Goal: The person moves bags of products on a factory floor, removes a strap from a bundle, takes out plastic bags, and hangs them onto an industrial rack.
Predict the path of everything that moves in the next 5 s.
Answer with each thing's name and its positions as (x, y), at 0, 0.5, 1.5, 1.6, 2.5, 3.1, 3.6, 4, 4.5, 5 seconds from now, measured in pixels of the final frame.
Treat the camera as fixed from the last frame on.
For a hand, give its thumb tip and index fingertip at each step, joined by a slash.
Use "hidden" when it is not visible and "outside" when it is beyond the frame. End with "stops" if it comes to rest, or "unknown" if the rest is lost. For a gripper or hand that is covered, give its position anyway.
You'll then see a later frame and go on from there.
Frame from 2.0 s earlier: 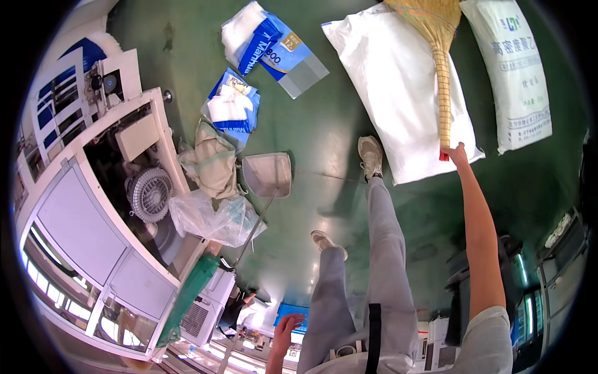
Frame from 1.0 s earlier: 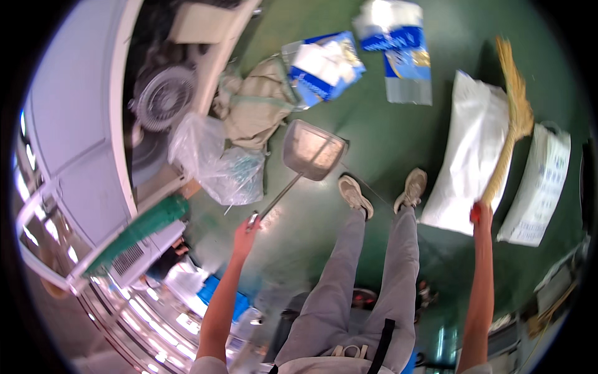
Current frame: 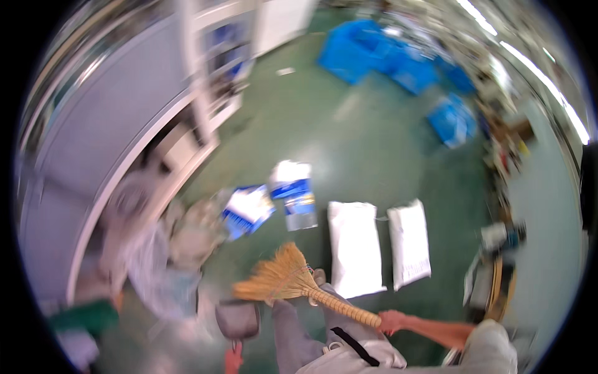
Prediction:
straw broom: (306, 288) (334, 269) (293, 289) (287, 290) (215, 244) stops
gray long-handled dustpan: (237, 319) (239, 309) (223, 275) (223, 277) (218, 281) stops
left hand: (240, 344)/(239, 354) (234, 331)/(222, 325) (219, 296)/(216, 291) (220, 299)/(217, 293) (261, 346)/(262, 345) (316, 246)/(312, 246) (315, 244)/(310, 246) (296, 263)/(295, 267) (299, 277)/(296, 281) (373, 312)/(368, 314)
right hand: (377, 332)/(382, 328) (371, 332)/(376, 334) (344, 324)/(340, 314) (339, 323)/(334, 312) (317, 294)/(314, 289) (367, 293)/(363, 293) (371, 293)/(367, 294) (362, 328)/(358, 328) (375, 339)/(372, 338) (395, 317)/(394, 316)

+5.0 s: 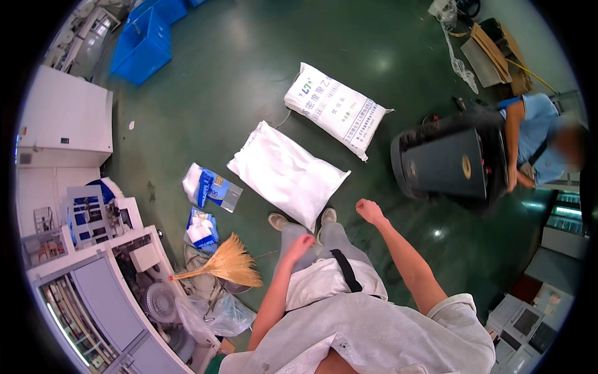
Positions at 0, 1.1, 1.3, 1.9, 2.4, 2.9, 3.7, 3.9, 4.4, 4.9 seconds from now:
plain white woven sack: (288, 175) (288, 175) (288, 175) (288, 175) (297, 191) (288, 171) (213, 148) (210, 160) (225, 158) (216, 152)
left hand: (311, 238)/(312, 239) (254, 233)/(255, 236) (258, 233)/(261, 236) (316, 236)/(312, 240) (319, 241)/(316, 244) (284, 219)/(288, 225) (187, 183)/(192, 188) (204, 203)/(209, 205) (213, 211)/(215, 216) (199, 184)/(199, 191)
right hand: (358, 209)/(359, 207) (345, 237)/(348, 236) (348, 236)/(350, 235) (353, 175)/(352, 170) (360, 179)/(362, 181) (332, 159)/(340, 160) (255, 99)/(260, 104) (259, 126)/(267, 131) (264, 161)/(276, 168) (247, 133)/(255, 139)

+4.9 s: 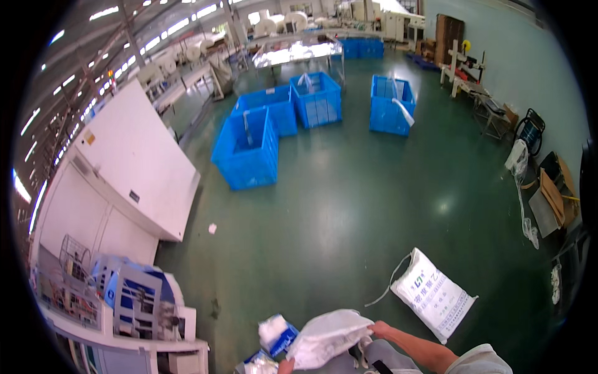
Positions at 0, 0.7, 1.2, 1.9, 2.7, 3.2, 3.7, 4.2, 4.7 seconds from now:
plain white woven sack: (329, 337) (301, 245) (348, 249) (366, 209) (227, 295) outside outside stops
left hand: (295, 353)/(289, 355) (209, 252)/(209, 244) (322, 272)/(322, 278) (334, 230)/(332, 230) (181, 314)/(182, 316) outside (224, 252)/(229, 255) (286, 265)/(290, 262) (280, 200)/(287, 194)
right hand: (366, 327)/(370, 332) (367, 183)/(358, 191) (413, 219)/(419, 230) (420, 154)/(420, 163) (248, 205)/(252, 204) (214, 236)/(217, 235) (220, 213)/(223, 212) (190, 229)/(193, 228) (222, 205)/(216, 205)

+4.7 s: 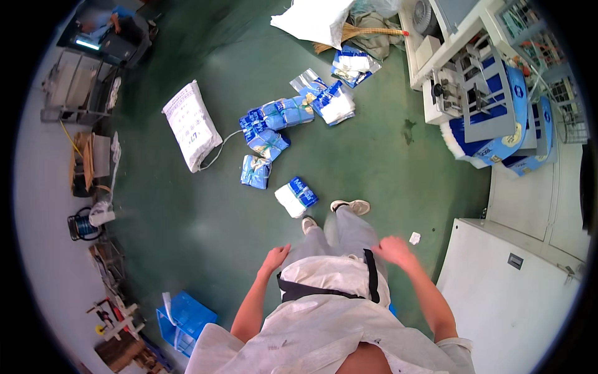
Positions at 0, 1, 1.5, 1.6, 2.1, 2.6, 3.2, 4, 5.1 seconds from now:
thin translucent plastic strap: hidden hidden hidden hidden hidden (538, 90) (398, 145) (348, 181) (483, 87)
left hand: (290, 246)/(285, 254) (283, 241)/(282, 249) (282, 235)/(279, 238) (280, 234)/(279, 233) (272, 228)/(271, 234) (295, 224)/(295, 231) (309, 231)/(302, 237) (351, 184)/(356, 178) (472, 77)/(469, 80)
right hand: (372, 249)/(385, 252) (352, 248)/(357, 249) (345, 234)/(352, 236) (354, 222)/(356, 226) (525, 108)/(539, 115) (526, 94)/(540, 103) (377, 184)/(383, 191) (353, 177)/(356, 184) (498, 94)/(493, 98)

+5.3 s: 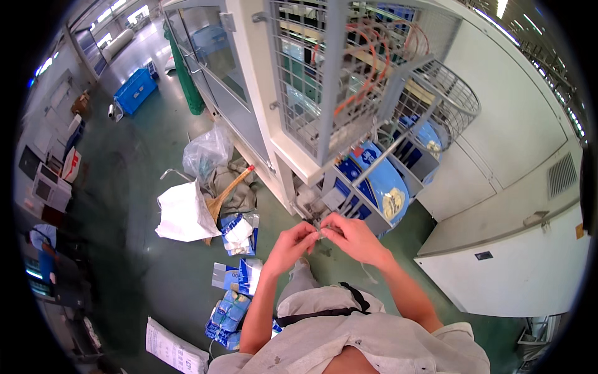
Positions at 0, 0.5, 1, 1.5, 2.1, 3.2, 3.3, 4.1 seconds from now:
thin translucent plastic strap: (319, 231) (316, 179) (305, 153) (299, 144) (304, 147) (305, 146) (305, 146) (323, 145)
left hand: (316, 237)/(317, 237) (311, 185)/(313, 176) (282, 158)/(278, 159) (277, 159)/(273, 160) (270, 168)/(267, 169) (278, 171)/(276, 171) (281, 170)/(279, 169) (312, 152)/(311, 149)
right hand: (326, 233)/(327, 226) (323, 188)/(324, 185) (328, 182)/(328, 173) (333, 202)/(330, 197) (331, 202)/(329, 196) (354, 169)/(351, 163) (354, 168)/(351, 161) (341, 169)/(341, 151)

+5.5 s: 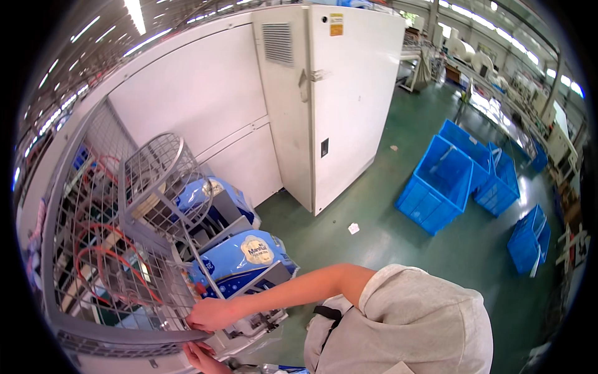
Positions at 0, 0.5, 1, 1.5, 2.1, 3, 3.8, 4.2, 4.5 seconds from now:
thin translucent plastic strap: hidden (208, 347) (256, 325) (357, 267) (373, 255) hidden hidden hidden hidden
left hand: (184, 343)/(195, 347) (207, 362)/(198, 357) outside (365, 332)/(368, 339) (429, 286)/(435, 286) (444, 301)/(442, 300) (447, 310)/(443, 311) (446, 270)/(444, 272) (445, 276)/(444, 276)
right hand: (197, 332)/(201, 330) (239, 345)/(234, 340) (297, 348)/(293, 343) (347, 307)/(338, 308) (376, 269)/(369, 267) (389, 329)/(386, 329) (380, 312)/(379, 313) (384, 247)/(384, 246) (385, 251)/(386, 250)

